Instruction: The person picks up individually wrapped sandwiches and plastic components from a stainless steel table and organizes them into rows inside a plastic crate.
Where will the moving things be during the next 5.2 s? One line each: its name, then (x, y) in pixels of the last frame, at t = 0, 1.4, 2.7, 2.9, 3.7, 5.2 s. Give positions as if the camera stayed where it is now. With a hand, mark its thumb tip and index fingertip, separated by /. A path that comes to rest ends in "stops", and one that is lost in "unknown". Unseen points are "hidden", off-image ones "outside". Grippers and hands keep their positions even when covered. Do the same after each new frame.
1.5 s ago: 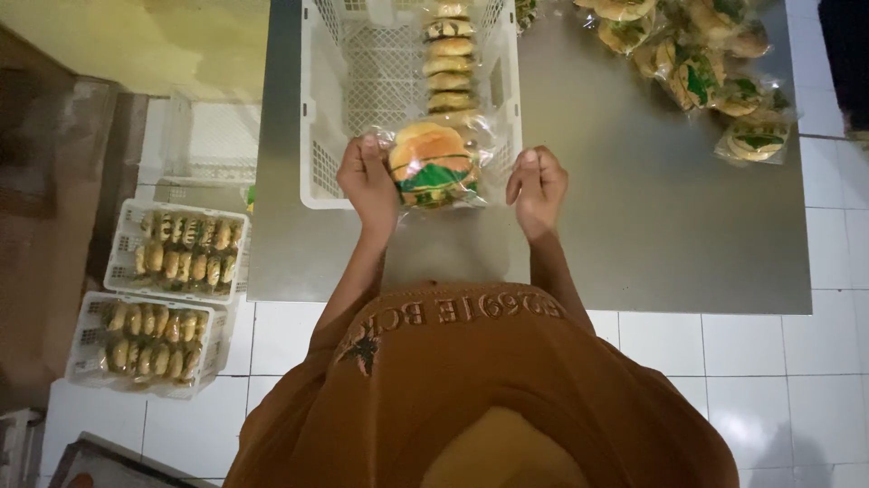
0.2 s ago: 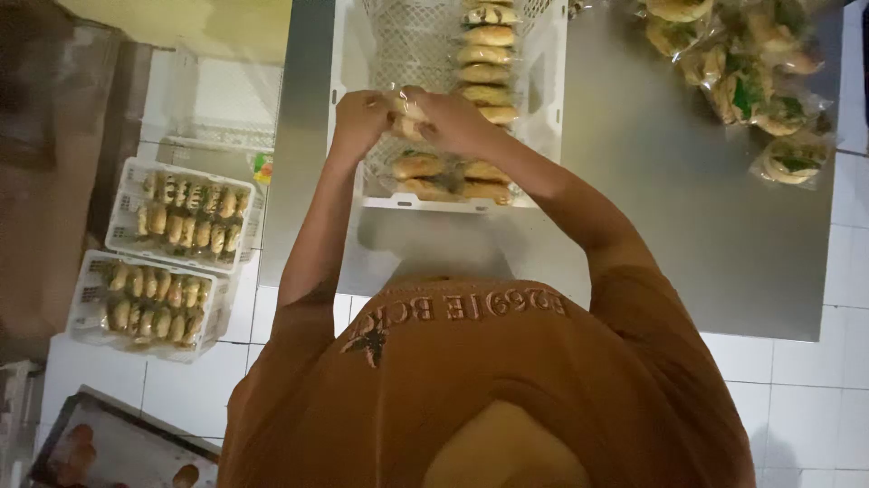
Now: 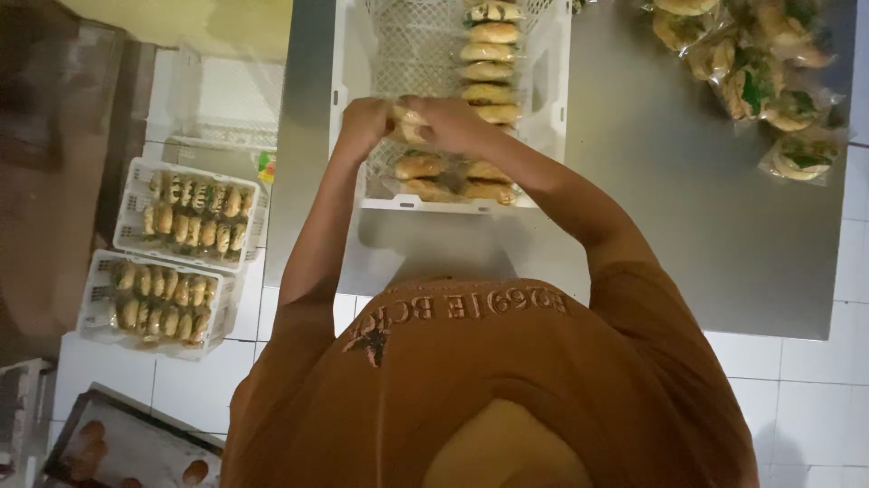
wrapped golden bun with green label: (409, 122) (432, 145) (461, 117) stops
wrapped chocolate-speckled bun with green label: (751, 89) (751, 89) (751, 89) (751, 89) (686, 132) (511, 143)
left hand: (390, 124)/(389, 123) (398, 147)/(392, 152) (317, 150)/(317, 136) (315, 146)/(315, 136) (341, 137)/(341, 128) (486, 156)/(477, 124)
right hand: (421, 132)/(403, 98) (423, 131)/(410, 93) (719, 144)/(741, 145) (726, 129)/(757, 123) (667, 146)/(677, 142) (564, 185)/(562, 188)

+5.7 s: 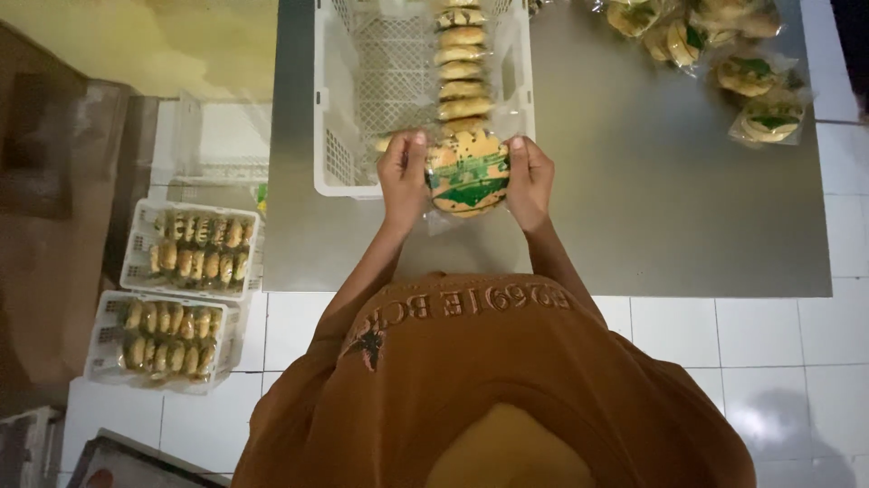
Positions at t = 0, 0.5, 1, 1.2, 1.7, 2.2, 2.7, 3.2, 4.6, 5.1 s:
wrapped chocolate-speckled bun with green label: (468, 172) (456, 167) (449, 169) (448, 179) (447, 196) (404, 138) (420, 129) (445, 116) (442, 132) (487, 111)
left hand: (425, 142)/(432, 145) (402, 143)/(411, 148) (393, 153)/(400, 157) (401, 158)/(408, 158) (402, 165)/(404, 173) (330, 117)/(338, 125) (349, 105)/(360, 114) (389, 111)/(407, 124) (382, 133)/(360, 110) (407, 137)/(408, 116)
right hand: (516, 141)/(498, 156) (506, 145)/(509, 138) (517, 150)/(518, 150) (514, 153)/(518, 145) (494, 165)/(493, 185) (506, 94)/(504, 121) (470, 111)/(469, 133) (501, 116)/(490, 145) (500, 138)/(492, 135) (546, 127)/(536, 137)

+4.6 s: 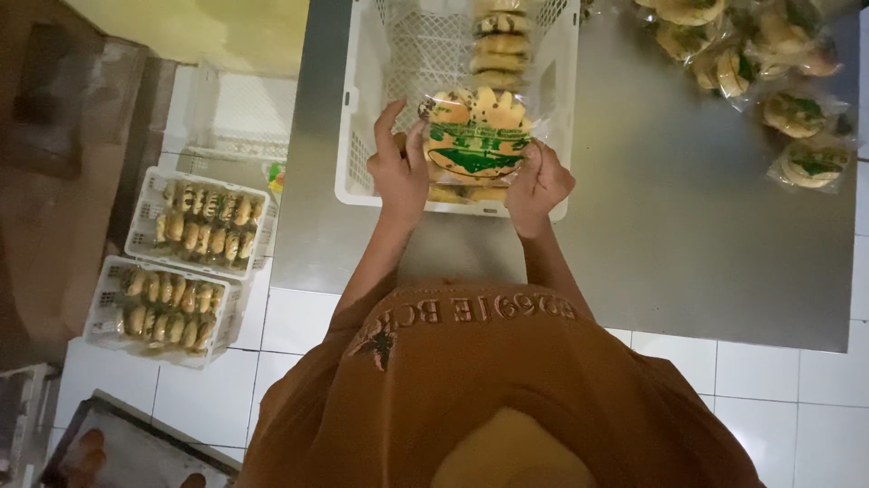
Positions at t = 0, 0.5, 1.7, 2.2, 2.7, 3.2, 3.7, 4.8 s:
wrapped chocolate-speckled bun with green label: (477, 133) (526, 117) (471, 119) (421, 65) (401, 96) (401, 120) (391, 122) (411, 146)
left hand: (416, 126)/(397, 100) (439, 133)/(443, 111) (411, 126)/(414, 105) (390, 161)/(388, 129) (395, 164)/(397, 140) (373, 129)/(365, 102) (388, 110)/(379, 128) (333, 116)/(329, 103)
right hand: (536, 147)/(528, 142) (585, 142)/(573, 150) (497, 145)/(490, 129) (440, 64)/(445, 38) (414, 99)/(410, 69) (417, 114)/(407, 100) (409, 129)/(396, 114) (649, 80)/(651, 79)

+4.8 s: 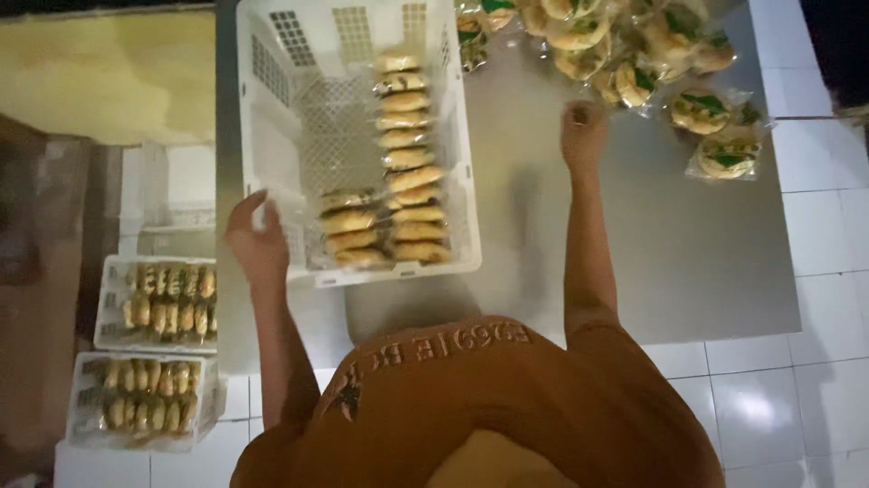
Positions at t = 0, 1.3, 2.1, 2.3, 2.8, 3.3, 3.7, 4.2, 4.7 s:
wrapped round bun with green lettering: (634, 80) (583, 172) (416, 252) (416, 258) (388, 283) (413, 261) (412, 275) (424, 288) (416, 307)
left hand: (269, 206)/(262, 194) (268, 226)/(269, 221) (386, 266)/(388, 229) (403, 307)/(375, 229) (376, 332)/(352, 247) (383, 289)/(367, 251) (379, 321)/(368, 254) (379, 291)/(373, 259) (371, 270)/(377, 270)
right hand: (570, 107)/(572, 106) (607, 177)/(611, 175) (459, 311)/(461, 297) (471, 270)/(485, 246) (511, 253)/(516, 240) (459, 285)/(452, 285) (476, 309)/(464, 291) (463, 310)/(442, 258) (455, 263)/(433, 256)

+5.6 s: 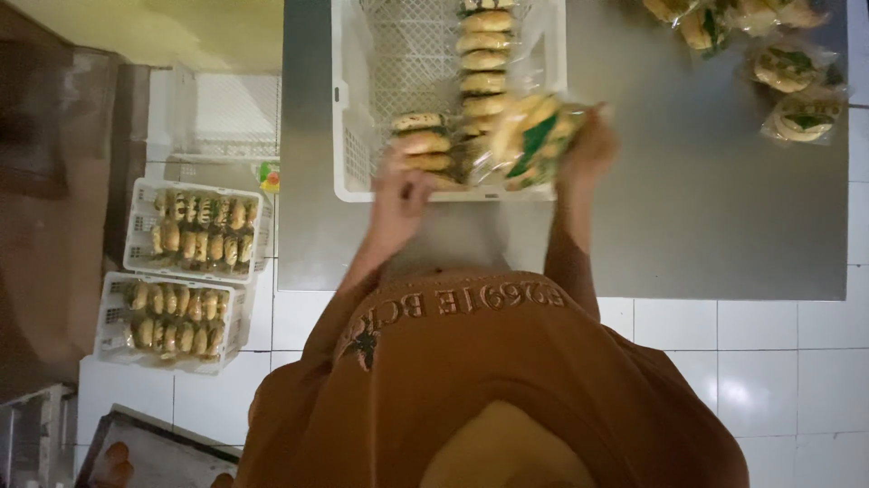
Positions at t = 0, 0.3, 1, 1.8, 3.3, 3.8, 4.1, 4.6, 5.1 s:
wrapped round bun with green lettering: (532, 140) (502, 127) (420, 93) (413, 118) (420, 110) stops
wrapped pale round bun: hidden hidden hidden outside (591, 110) (495, 194) (456, 174) (416, 58) (421, 87)
left hand: (429, 176)/(418, 136) (455, 180)/(464, 126) (380, 100)/(380, 95) (407, 106)/(405, 88) (495, 113)/(492, 79) (438, 157)/(454, 168) (411, 125)/(417, 128) (378, 57)/(384, 49) (381, 90)/(376, 91)
right hand: (585, 121)/(585, 113) (564, 85)/(540, 85) (444, 83)/(441, 108) (525, 43)/(543, 14) (654, 86)/(642, 90) (566, 170)/(549, 188) (518, 122)/(515, 136) (464, 64)/(468, 62) (451, 92)/(450, 89)

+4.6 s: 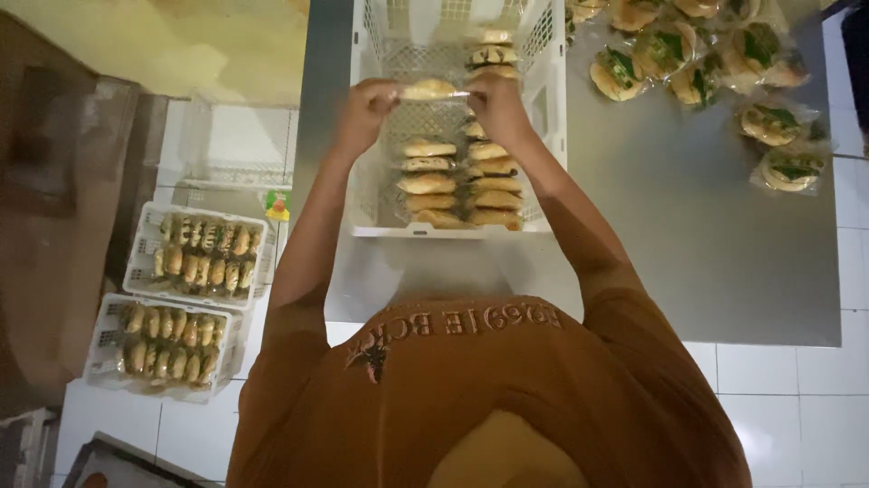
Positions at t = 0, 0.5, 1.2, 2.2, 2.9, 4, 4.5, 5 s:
wrapped pale round bun: (428, 91) (428, 119) stops
wrapped flat-bottomed round bun: (616, 73) (616, 73) (619, 60) (612, 120) (520, 162) (485, 184) (443, 174) (457, 179)
left hand: (391, 89)/(396, 82) (389, 121)/(384, 121) (383, 145)/(383, 119) (479, 143)/(475, 117) (472, 135)/(470, 162) (423, 156)/(432, 178) (386, 158)/(408, 168) (429, 135)/(433, 149)
right hand: (471, 98)/(474, 97) (456, 124)/(455, 122) (573, 69)/(584, 57) (631, 142)/(613, 119) (569, 167)/(543, 153) (577, 175)/(540, 180) (551, 181)/(553, 187) (472, 185)/(456, 154)

